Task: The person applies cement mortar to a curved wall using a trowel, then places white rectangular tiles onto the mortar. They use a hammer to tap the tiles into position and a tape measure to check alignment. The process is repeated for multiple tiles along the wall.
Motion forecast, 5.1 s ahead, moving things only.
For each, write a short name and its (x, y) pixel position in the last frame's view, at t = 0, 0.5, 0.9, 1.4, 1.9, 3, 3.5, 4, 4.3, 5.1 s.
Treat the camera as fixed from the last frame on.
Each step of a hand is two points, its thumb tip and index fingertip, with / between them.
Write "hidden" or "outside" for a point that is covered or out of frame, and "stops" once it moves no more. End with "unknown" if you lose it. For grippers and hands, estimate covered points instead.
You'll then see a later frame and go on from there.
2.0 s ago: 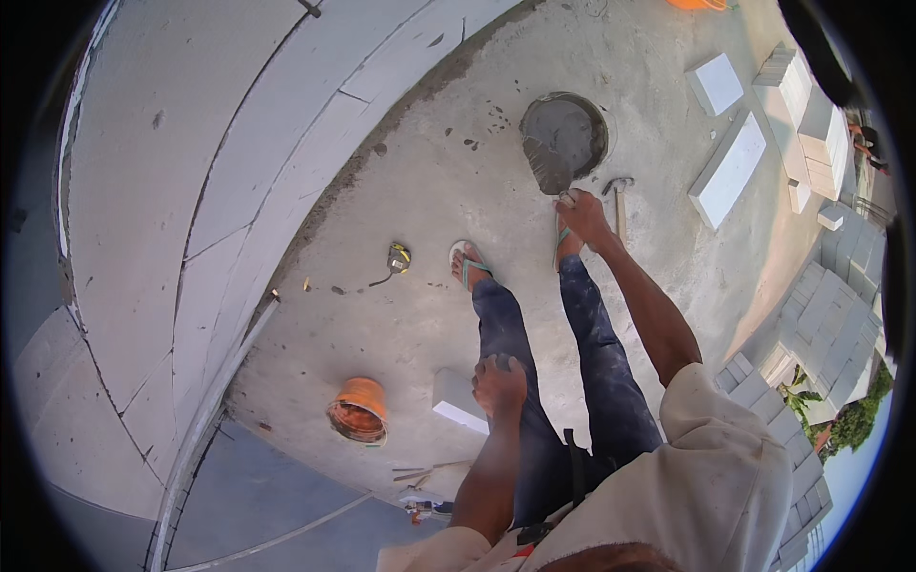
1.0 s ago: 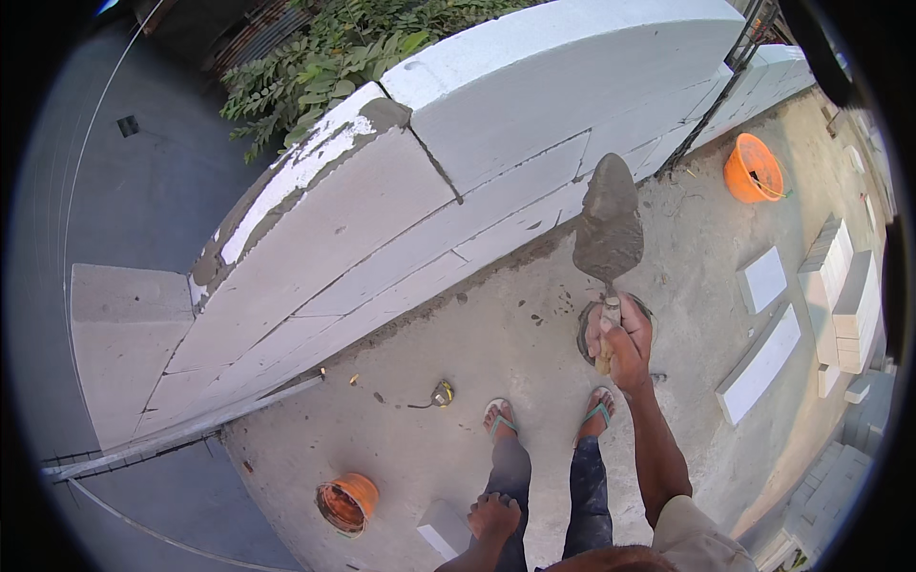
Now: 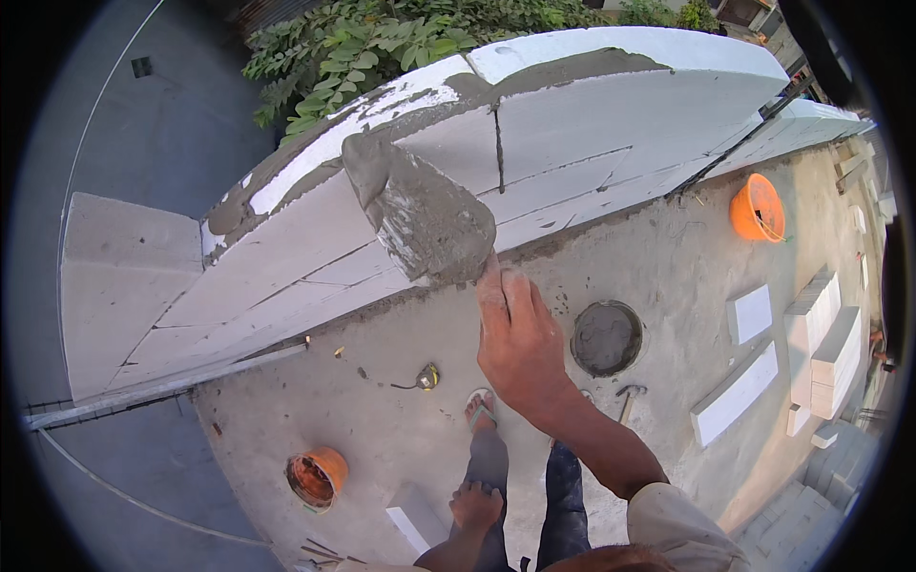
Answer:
pointed trowel with wooden handle: (437, 229) (609, 367) (603, 355) (642, 304) (562, 81) (616, 356) (615, 341) (600, 370) (568, 389) (266, 264)
left hand: (496, 491)/(479, 484) (492, 496)/(477, 487) (490, 499)/(474, 488) (500, 489)/(482, 483) (501, 488)/(483, 482) (491, 489)/(475, 485) (485, 495)/(471, 486) (490, 491)/(474, 481) (480, 495)/(472, 472) (396, 523)/(392, 511)
right hand: (487, 307)/(491, 256) (595, 385)/(602, 389) (591, 371)/(595, 378) (644, 372)/(644, 354) (657, 160)/(632, 103) (622, 382)/(629, 378) (598, 361)/(605, 362) (591, 398)/(596, 400) (560, 443)/(566, 441) (263, 331)/(277, 336)

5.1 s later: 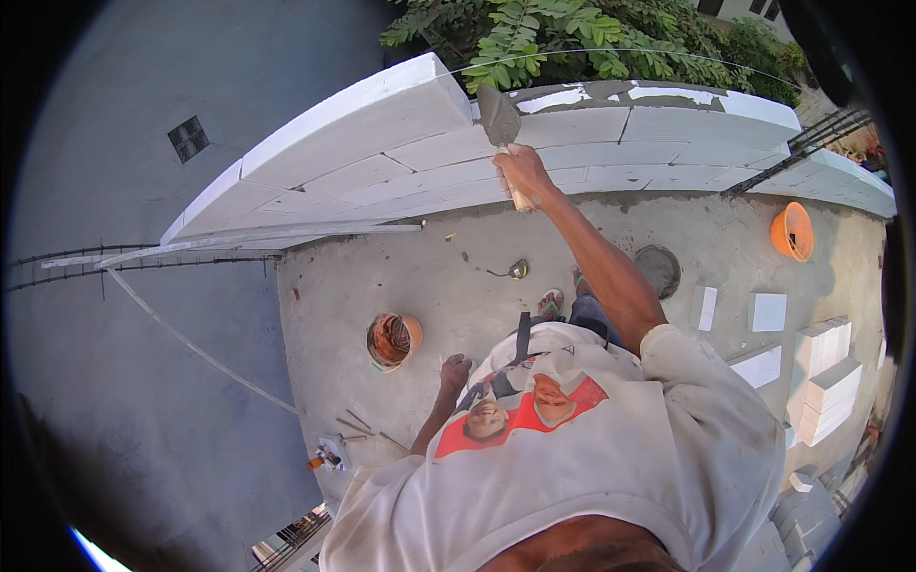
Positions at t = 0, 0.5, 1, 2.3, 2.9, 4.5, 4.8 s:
pointed trowel with wooden handle: (502, 132) (439, 114) (439, 113) (633, 279) stops
long white rectangular block: (458, 383) (458, 383) (458, 383) (458, 383) (458, 383) (609, 367) (646, 372)
left hand: (469, 359)/(464, 355) (477, 376)/(470, 370) (471, 374)/(465, 367) (541, 387)/(523, 382) (564, 421)/(539, 431) (584, 392)/(571, 362) (610, 394)/(620, 355)
right hand: (495, 160)/(498, 166) (417, 151)/(431, 144) (397, 156)/(420, 136) (609, 311)/(614, 310) (556, 355)/(548, 344) (661, 371)/(647, 347) (695, 381)/(683, 355)

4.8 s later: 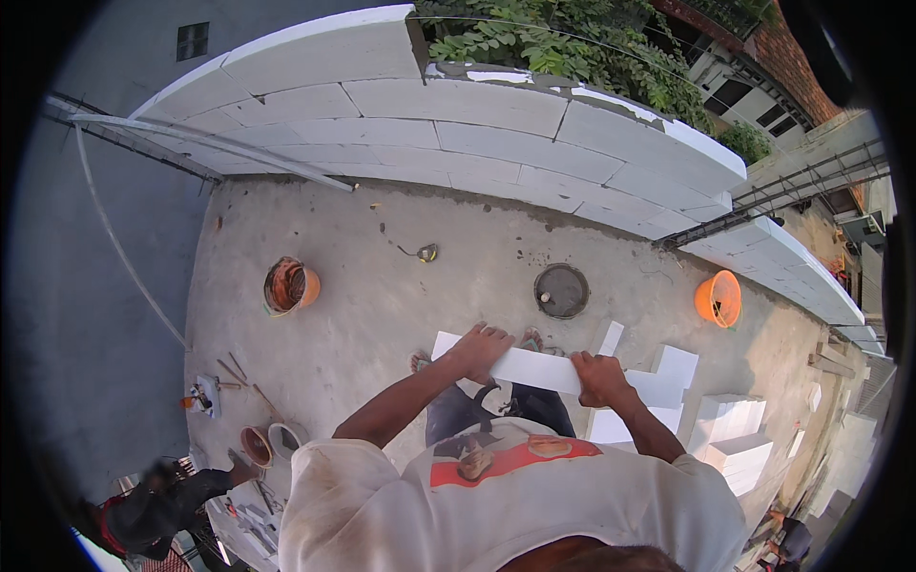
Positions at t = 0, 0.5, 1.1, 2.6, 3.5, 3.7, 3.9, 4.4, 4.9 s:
long white rectangular block: (532, 369) (562, 310) outside (538, 64) (542, 72) (535, 69) (536, 67) (527, 72) (527, 72)
left hand: (488, 380)/(508, 341) (511, 313)/(526, 274) outside (477, 55)/(492, 21) (469, 55)/(489, 19) (470, 57)/(488, 19) (479, 59)/(493, 22) outside (449, 253)/(445, 252)
right hand: (585, 393)/(577, 362) (615, 340)/(605, 296) (783, 28)/outside (604, 73)/(574, 33) (598, 76)/(574, 41) (597, 76)/(572, 40) (600, 84)/(570, 37) (576, 43)/(570, 6) (529, 365)/(529, 376)

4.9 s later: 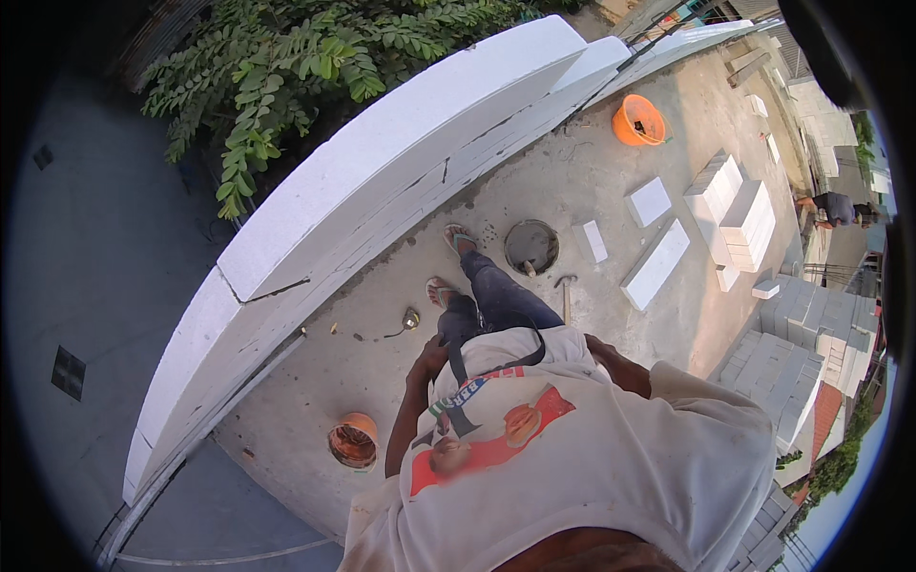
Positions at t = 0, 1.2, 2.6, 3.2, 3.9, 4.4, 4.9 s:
claw hammer with wooden handle: (567, 296) (571, 308) (616, 207) (621, 132) (612, 142) (621, 130) (625, 132)
long white rectangular block: (386, 154) hidden (425, 129) (436, 140) (446, 148) (452, 142) (458, 139)
left hand: (459, 341)/(449, 332) (499, 375)/(482, 353) (444, 82)/(431, 57) (465, 98)/(437, 94) (464, 108)/(439, 101) (470, 108)/(448, 99) (476, 105)/(454, 97)
right hand: (582, 352)/(585, 355) (562, 317)/(574, 315) (625, 211)/(626, 193) (623, 121)/(621, 109) (616, 130)/(614, 114) (621, 120)/(619, 106) (627, 121)/(624, 106)

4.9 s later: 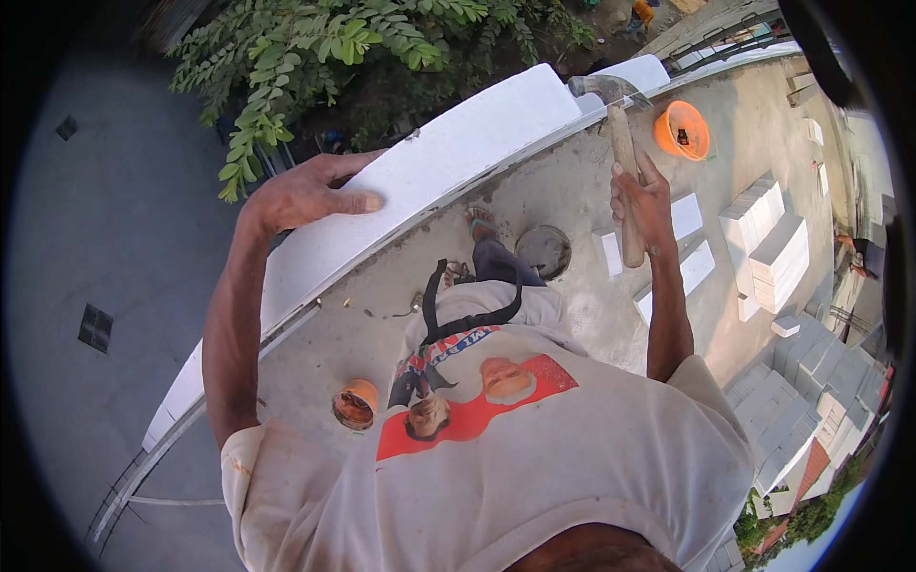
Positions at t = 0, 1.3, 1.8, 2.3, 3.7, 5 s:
claw hammer with wooden handle: (623, 157) (386, 158) (505, 94) (558, 108) (576, 245) (601, 279)
long white rectangular block: (425, 172) (354, 204) (371, 196) (402, 188) (408, 172) (338, 201)
left hand: (384, 210)/(388, 164) (240, 305)/(236, 284) (270, 283)/(268, 244) (355, 236)/(380, 163) (351, 224)/(370, 155) (528, 380)/(497, 357)
right hand: (610, 168)/(615, 141) (387, 257)/(342, 244) (488, 211)/(469, 148) (585, 177)/(577, 119) (547, 279)/(558, 274) (600, 293)/(602, 292)

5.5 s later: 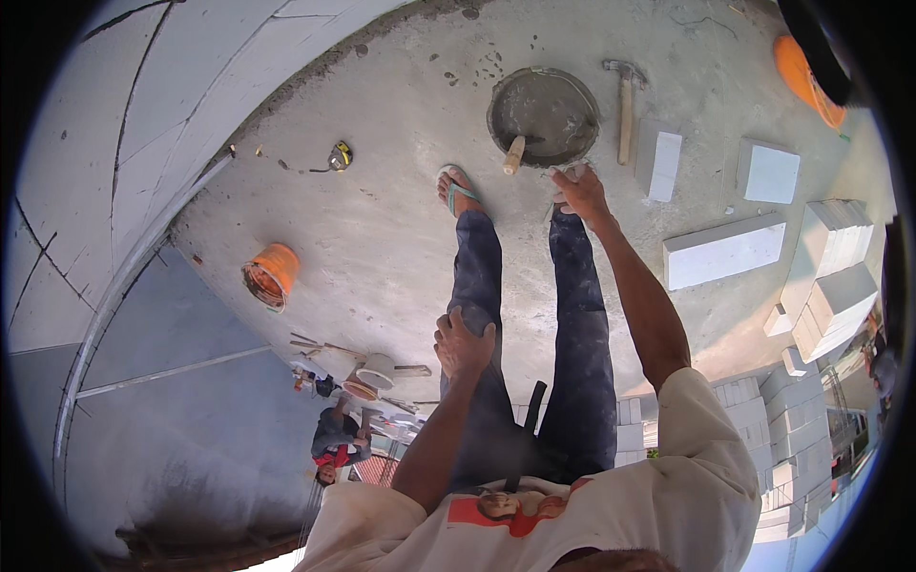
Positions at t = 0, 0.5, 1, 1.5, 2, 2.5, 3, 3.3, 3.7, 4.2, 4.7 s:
pointed trowel with wooden handle: (520, 144) (509, 170) (509, 162) (526, 187) (517, 219) (151, 175) (65, 217) (74, 167) hidden hidden outside
left hand: (490, 328)/(455, 306) (481, 328)/(453, 310) (466, 333)/(442, 310) (464, 329)/(439, 308) (475, 329)/(453, 312) (480, 299)/(460, 284) (457, 310)/(451, 300) (462, 335)/(456, 324) (481, 322)/(470, 307) (442, 295)/(427, 275) (376, 262)/(380, 244)
right hand: (563, 169)/(577, 170) (515, 188)/(516, 194) (487, 182)/(489, 193) (505, 216)/(515, 214) (511, 260)/(531, 252) (188, 177)/(189, 142) (72, 206)/(73, 169) (96, 128)/(102, 92) unknown

